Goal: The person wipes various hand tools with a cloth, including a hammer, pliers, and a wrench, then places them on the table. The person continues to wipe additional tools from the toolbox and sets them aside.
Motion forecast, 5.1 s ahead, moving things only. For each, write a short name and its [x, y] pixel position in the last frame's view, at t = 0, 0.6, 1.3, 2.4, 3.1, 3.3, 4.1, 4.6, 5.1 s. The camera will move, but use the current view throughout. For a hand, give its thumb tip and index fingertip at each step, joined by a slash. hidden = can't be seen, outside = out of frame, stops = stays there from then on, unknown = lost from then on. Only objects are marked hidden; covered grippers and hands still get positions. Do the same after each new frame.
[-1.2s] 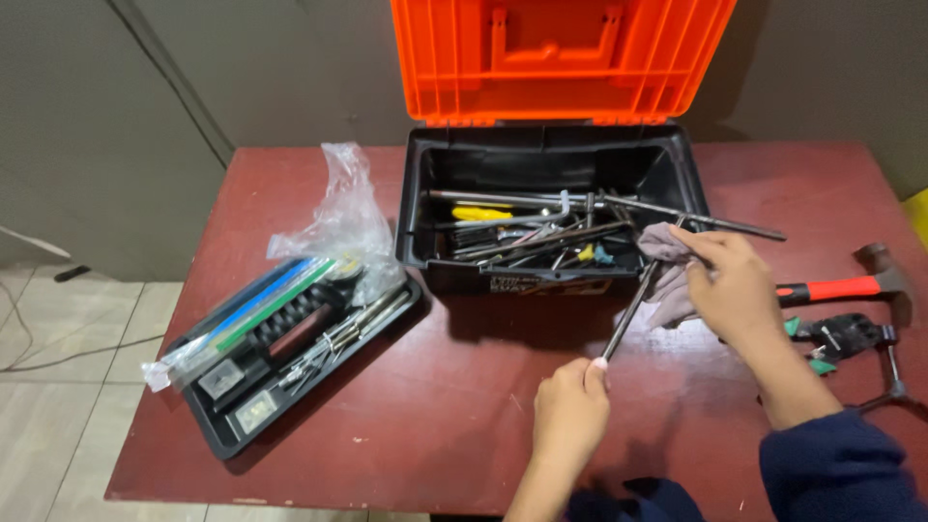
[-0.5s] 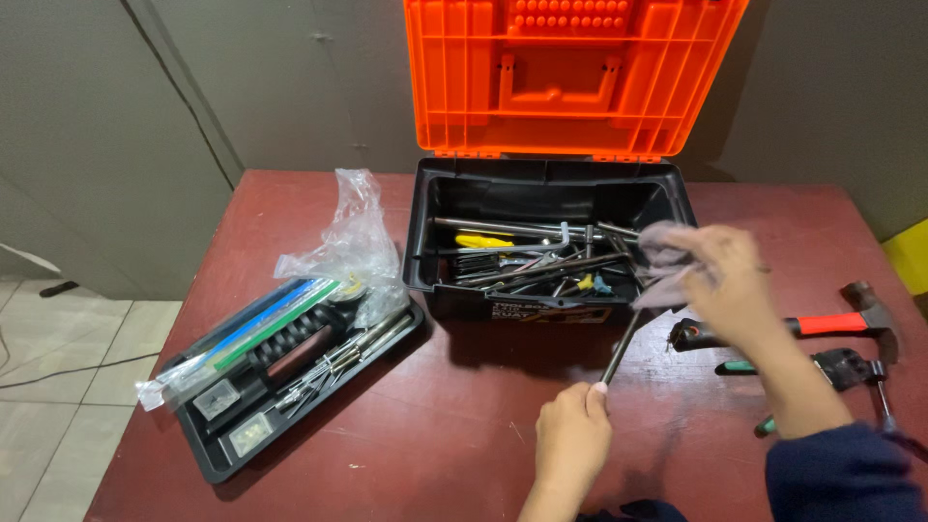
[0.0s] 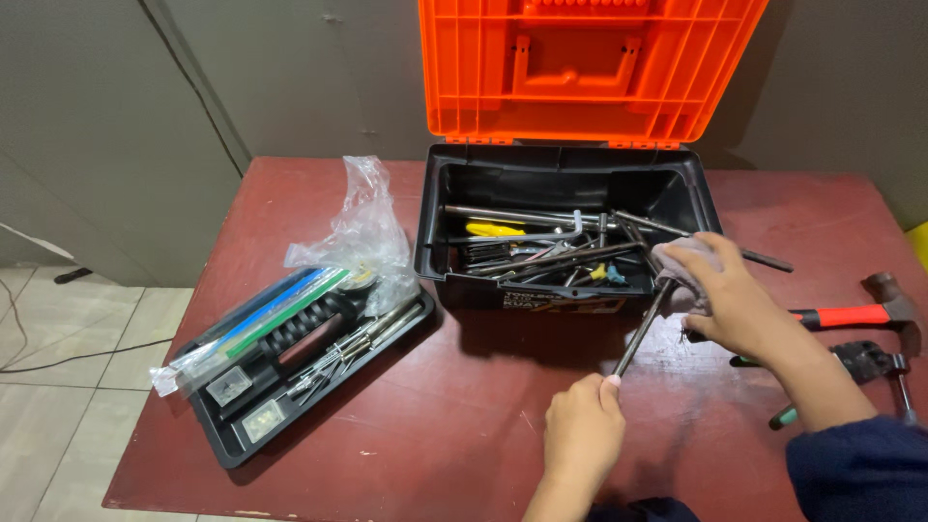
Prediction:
metal T-handle socket wrench: [652, 312] [648, 316] [647, 331] [669, 308] [670, 310] [657, 342] [666, 328] [657, 341] [676, 306]
pale purple cloth: [684, 270] [673, 264] [647, 291] [639, 370] [643, 379] [674, 305] [683, 286] [670, 315] [649, 343]
left hand: [611, 379]/[610, 406] [610, 381]/[610, 407] [621, 384]/[620, 407] [619, 395]/[626, 405] [617, 397]/[625, 409] [625, 394]/[632, 418] [622, 388]/[630, 420] [622, 388]/[628, 420] [616, 390]/[621, 421]
right hand: [683, 322]/[662, 246] [671, 275]/[666, 243] [655, 306]/[645, 281] [629, 394]/[629, 368] [635, 394]/[636, 373] [665, 319]/[674, 307] [672, 296]/[680, 284] [658, 330]/[666, 317] [643, 356]/[652, 340]

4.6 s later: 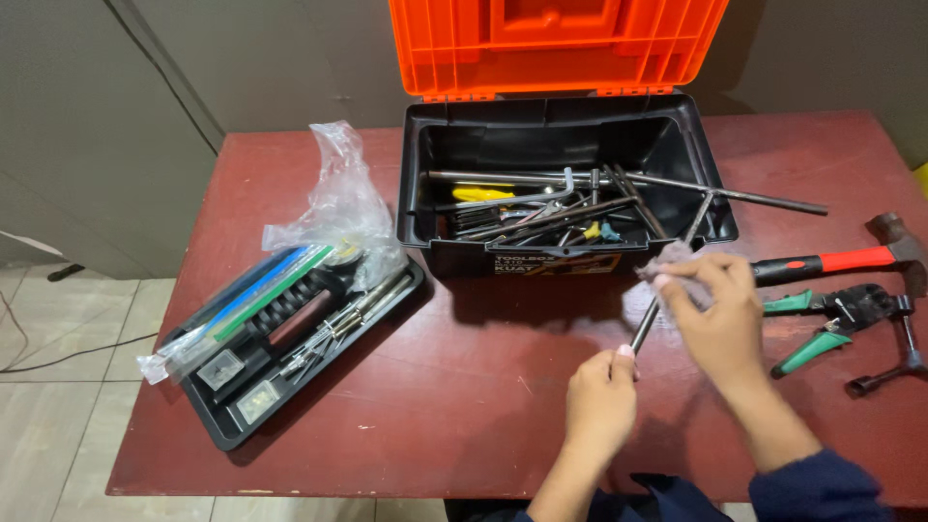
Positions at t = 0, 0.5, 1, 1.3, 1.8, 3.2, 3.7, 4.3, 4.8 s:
metal T-handle socket wrench: [660, 297] [679, 260] [686, 265] [655, 284] [698, 345] [668, 321] [669, 324] [670, 294] [674, 306]
pale purple cloth: [673, 270] [651, 300] [661, 308] [814, 264] [770, 263] [757, 313] [741, 266] [739, 243] [709, 198]
left hand: [624, 346]/[631, 378] [618, 349]/[624, 379] [648, 341]/[651, 361] [623, 351]/[624, 364] [643, 390]/[624, 400] [615, 379]/[602, 386] [621, 369]/[612, 380] [619, 348]/[611, 358] [623, 361]/[606, 376]
right hand: [660, 285]/[669, 272] [645, 313]/[654, 296] [659, 308]/[668, 294] [815, 266]/[824, 254] [786, 255]/[781, 229] [735, 291]/[738, 270] [717, 260]/[718, 233] [740, 261]/[768, 208] [715, 212]/[708, 179]

